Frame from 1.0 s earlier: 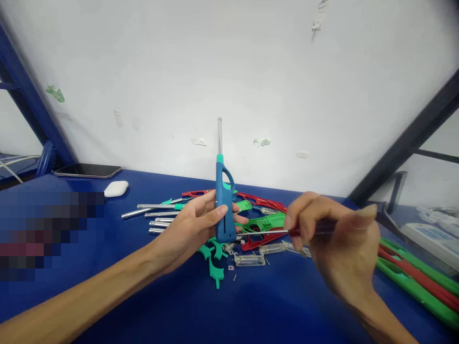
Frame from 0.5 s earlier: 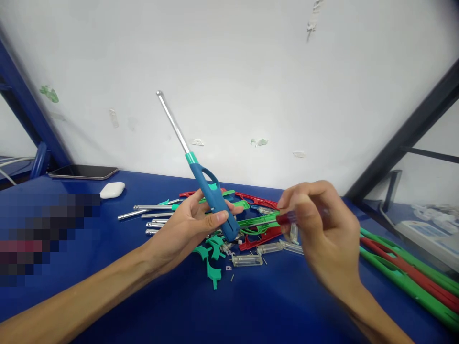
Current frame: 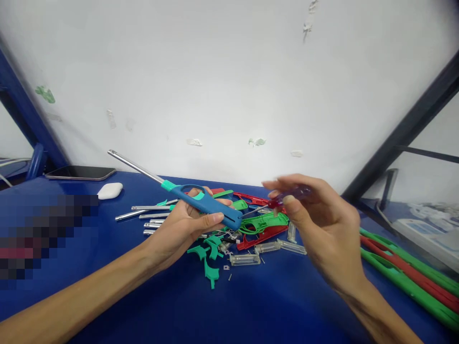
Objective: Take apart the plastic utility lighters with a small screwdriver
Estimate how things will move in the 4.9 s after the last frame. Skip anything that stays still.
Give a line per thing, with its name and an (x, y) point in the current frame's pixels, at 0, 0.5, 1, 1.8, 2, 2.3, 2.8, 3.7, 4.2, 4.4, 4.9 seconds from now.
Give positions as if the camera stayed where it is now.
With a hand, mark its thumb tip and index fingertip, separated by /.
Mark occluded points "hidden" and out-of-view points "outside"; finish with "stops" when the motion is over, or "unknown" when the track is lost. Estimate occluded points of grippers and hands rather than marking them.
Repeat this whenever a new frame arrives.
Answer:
blue utility lighter body: (209, 204) (217, 211) (221, 217) (225, 225) (226, 226) (225, 224) (221, 220) (220, 218) stops
small purple-handled screwdriver: (281, 199) (277, 203) (283, 202) (284, 205) (284, 207) (287, 209) (283, 205) (285, 206) (283, 202) (283, 201) (284, 198)
left hand: (227, 213)/(212, 195) (219, 197)/(225, 196) (228, 209)/(227, 207) (235, 224)/(232, 216) (234, 224)/(231, 216) (232, 220)/(229, 213) (227, 214)/(225, 211) (224, 213)/(223, 209) stops
right hand: (278, 196)/(277, 181) (284, 193)/(286, 179) (295, 188)/(294, 180) (295, 188)/(290, 181) (290, 199)/(292, 193) (294, 199)/(299, 193) (298, 191)/(295, 184) (294, 197)/(299, 191) (301, 186)/(296, 178) (298, 190)/(298, 183) (297, 189)/(297, 182)

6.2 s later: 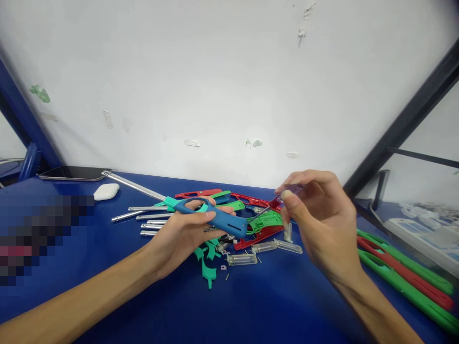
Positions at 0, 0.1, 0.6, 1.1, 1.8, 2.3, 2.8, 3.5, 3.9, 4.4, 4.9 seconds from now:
blue utility lighter body: (214, 216) (214, 216) (213, 216) (213, 215) (213, 215) (216, 210) (220, 206) (232, 209) (228, 218) stops
small purple-handled screwdriver: (278, 200) (277, 196) (279, 200) (277, 198) (275, 199) (283, 195) hidden hidden (288, 180) (287, 196) (287, 196)
left hand: (219, 210)/(218, 207) (219, 210)/(217, 208) (218, 210)/(215, 209) (218, 210)/(215, 209) (218, 211)/(215, 208) (216, 205)/(228, 205) (218, 202)/(226, 203) (227, 231)/(229, 200) (217, 225)/(220, 202) (222, 229)/(219, 205) (219, 227)/(220, 205)
right hand: (281, 194)/(292, 186) (284, 190)/(288, 175) (283, 192)/(293, 181) (284, 193)/(289, 175) (277, 197)/(276, 179) (282, 190)/(288, 172) (288, 182)/(272, 183) (252, 197)/(266, 219) (280, 178)/(267, 181) (286, 185)/(281, 182) (284, 186)/(280, 181)

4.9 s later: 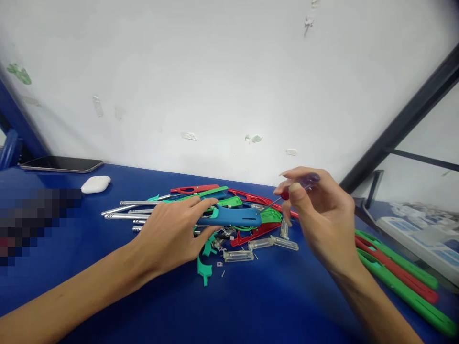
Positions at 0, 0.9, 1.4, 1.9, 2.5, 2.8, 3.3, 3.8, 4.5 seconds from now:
small purple-handled screwdriver: (288, 192) (294, 190) (293, 191) (287, 197) (285, 195) (287, 198) (285, 193) (286, 192) (305, 198)
right hand: (286, 182)/(282, 176) (295, 183)/(291, 171) (292, 182)/(287, 172) (295, 186)/(297, 177) (289, 187)/(293, 177) (286, 190)/(296, 182) (293, 185)/(293, 167) (286, 187)/(297, 166) (308, 178)/(298, 163)

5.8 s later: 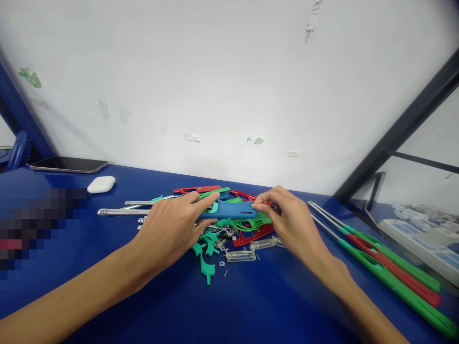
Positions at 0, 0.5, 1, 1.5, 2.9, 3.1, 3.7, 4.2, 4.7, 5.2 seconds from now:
blue utility lighter body: (224, 209) (218, 206) (219, 198) (221, 202) (247, 199) (243, 205) (245, 205) (244, 205) (240, 199) (237, 197)
left hand: (205, 217)/(217, 194) (195, 211)/(211, 193) (206, 206)/(208, 185) (206, 210)/(214, 187) (216, 211)/(212, 203) (217, 207)/(228, 207) (214, 209)/(219, 214) (216, 214)/(218, 214) (214, 206)/(211, 206) (213, 199)/(211, 201)
right hand: (259, 203)/(256, 210) (254, 202)/(255, 210) (245, 234)/(245, 248) (250, 215)/(251, 224) (265, 192)/(263, 200) (260, 197)/(256, 202) (260, 196)/(255, 199) (253, 200)/(252, 196) (251, 203)/(249, 191) (252, 200)/(250, 204)

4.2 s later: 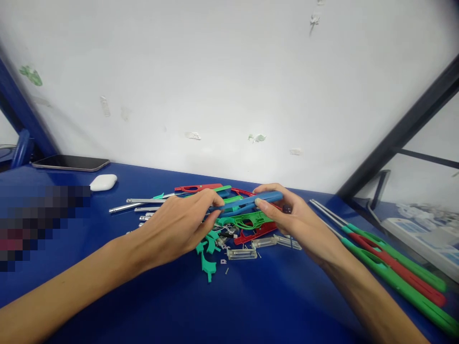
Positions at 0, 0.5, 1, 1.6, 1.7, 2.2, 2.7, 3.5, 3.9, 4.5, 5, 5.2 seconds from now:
blue utility lighter body: (245, 204) (242, 197) (239, 195) (237, 195) (237, 195) (235, 193) (220, 173) (220, 209) stops
blue lighter casing half: hidden (243, 213) (243, 217) (243, 211) (243, 211) (243, 205) (258, 196) (281, 172) (238, 228) stops
clear fuel tank: hidden (261, 201) (257, 206) (259, 204) (259, 204) (262, 201) (280, 190) (305, 175) (271, 193) (249, 218) stops
left hand: (217, 212)/(220, 212) (215, 204)/(212, 205) (214, 197)/(212, 199) (216, 203)/(211, 202) (214, 201)/(210, 202) (208, 195)/(203, 200) (200, 183)/(191, 191) (205, 212)/(207, 199) (208, 210)/(222, 190) (233, 215)/(228, 222) (234, 219)/(229, 223) (234, 215)/(229, 219)
right hand: (255, 198)/(254, 195) (253, 202)/(250, 189) (253, 198)/(251, 202) (254, 199)/(255, 206) (253, 200)/(252, 204) (258, 198)/(257, 198) (274, 188)/(272, 187) (300, 169)/(295, 172) (269, 186)/(266, 198) (247, 215)/(242, 216) (247, 214)/(241, 216) (248, 211)/(244, 215)

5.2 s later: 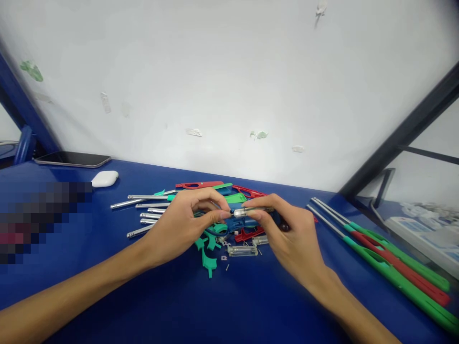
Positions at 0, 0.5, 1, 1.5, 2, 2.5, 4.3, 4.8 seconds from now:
clear fuel tank: (250, 212) (257, 205) (270, 191) (264, 205) (262, 213) stops
left hand: (235, 212)/(230, 216) (230, 209)/(230, 210) (219, 200)/(224, 204) (207, 197)/(212, 199) (208, 190)/(214, 188) outside unknown
right hand: (250, 207)/(245, 211) (255, 200)/(251, 208) (270, 182)/(266, 198) (261, 198)/(261, 204) (267, 192)/(265, 200) (274, 190)/(268, 197) unknown

